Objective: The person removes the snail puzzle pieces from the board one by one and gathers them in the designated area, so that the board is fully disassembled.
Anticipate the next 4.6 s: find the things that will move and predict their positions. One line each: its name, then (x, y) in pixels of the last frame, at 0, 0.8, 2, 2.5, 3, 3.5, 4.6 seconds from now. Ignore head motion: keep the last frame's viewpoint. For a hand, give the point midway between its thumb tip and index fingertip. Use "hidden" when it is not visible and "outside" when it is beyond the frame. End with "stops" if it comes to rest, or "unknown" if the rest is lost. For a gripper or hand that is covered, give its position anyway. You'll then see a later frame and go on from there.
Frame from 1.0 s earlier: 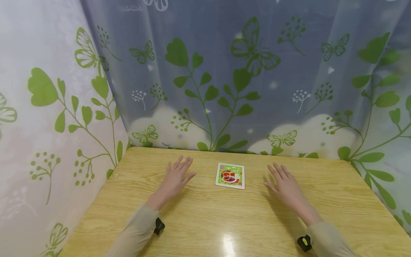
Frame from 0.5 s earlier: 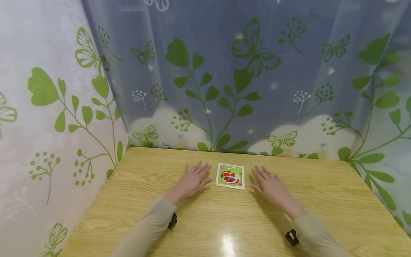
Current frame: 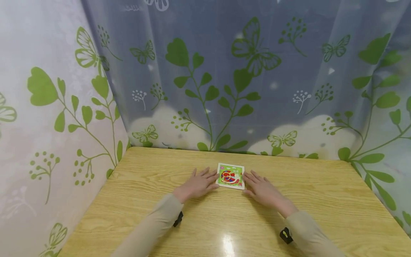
white-framed snail puzzle board: (231, 176) (231, 178) (233, 184) (233, 186) (234, 189) (234, 192) (234, 198)
right hand: (241, 180) (241, 182) (243, 188) (244, 191) (244, 194) (244, 196) (245, 203)

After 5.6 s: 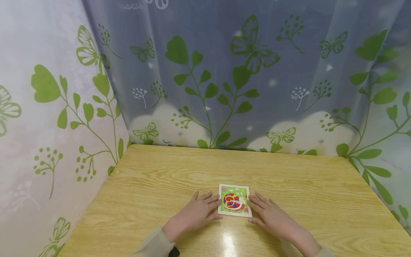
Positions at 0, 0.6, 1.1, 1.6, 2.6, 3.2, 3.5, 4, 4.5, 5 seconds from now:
left hand: (221, 204) (221, 207) (222, 206) (234, 204) (236, 208) stops

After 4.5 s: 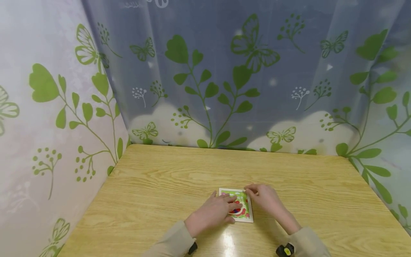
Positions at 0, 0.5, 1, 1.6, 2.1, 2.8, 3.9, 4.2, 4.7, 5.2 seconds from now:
green corner puzzle piece: (243, 196) (243, 196) (243, 195) (243, 195) (245, 194) (269, 188) (303, 187) (307, 187) (311, 188) (310, 188)
right hand: (243, 187) (243, 187) (244, 190) (243, 188) (245, 185) (267, 181) (300, 179) (304, 179) stops

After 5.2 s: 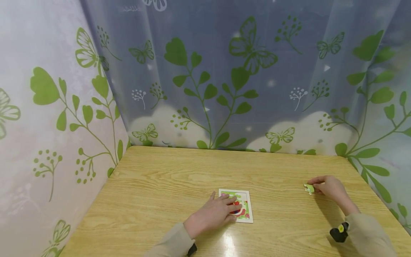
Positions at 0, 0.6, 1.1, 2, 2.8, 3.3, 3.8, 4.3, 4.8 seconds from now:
left hand: (238, 208) (237, 208) (235, 207) (228, 208) stops
right hand: (306, 181) (305, 180) (291, 174) (262, 177) (243, 185) (240, 188) stops

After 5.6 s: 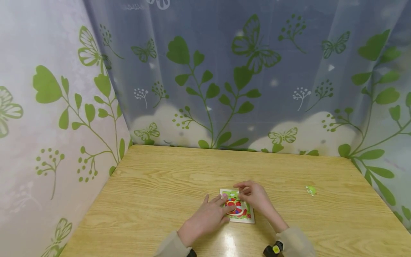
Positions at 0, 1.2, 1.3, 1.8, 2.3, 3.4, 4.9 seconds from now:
green puzzle piece with red spot: (236, 196) (247, 184) (249, 184) (264, 181) (284, 182) (292, 186) hidden
right hand: (236, 189) (248, 178) (250, 177) (264, 173) (283, 175) (290, 183) (263, 174)

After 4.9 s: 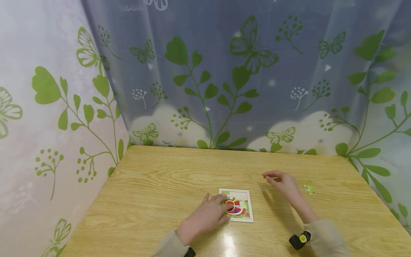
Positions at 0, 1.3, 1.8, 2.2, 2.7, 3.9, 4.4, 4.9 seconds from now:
green puzzle piece with pink spot: (226, 194) (226, 194) (226, 194) (226, 194) (226, 194) (224, 196) (224, 196) (233, 188)
right hand: (261, 173) (230, 188) (228, 190) (228, 189) (228, 188) (224, 187) (224, 188) (233, 179)

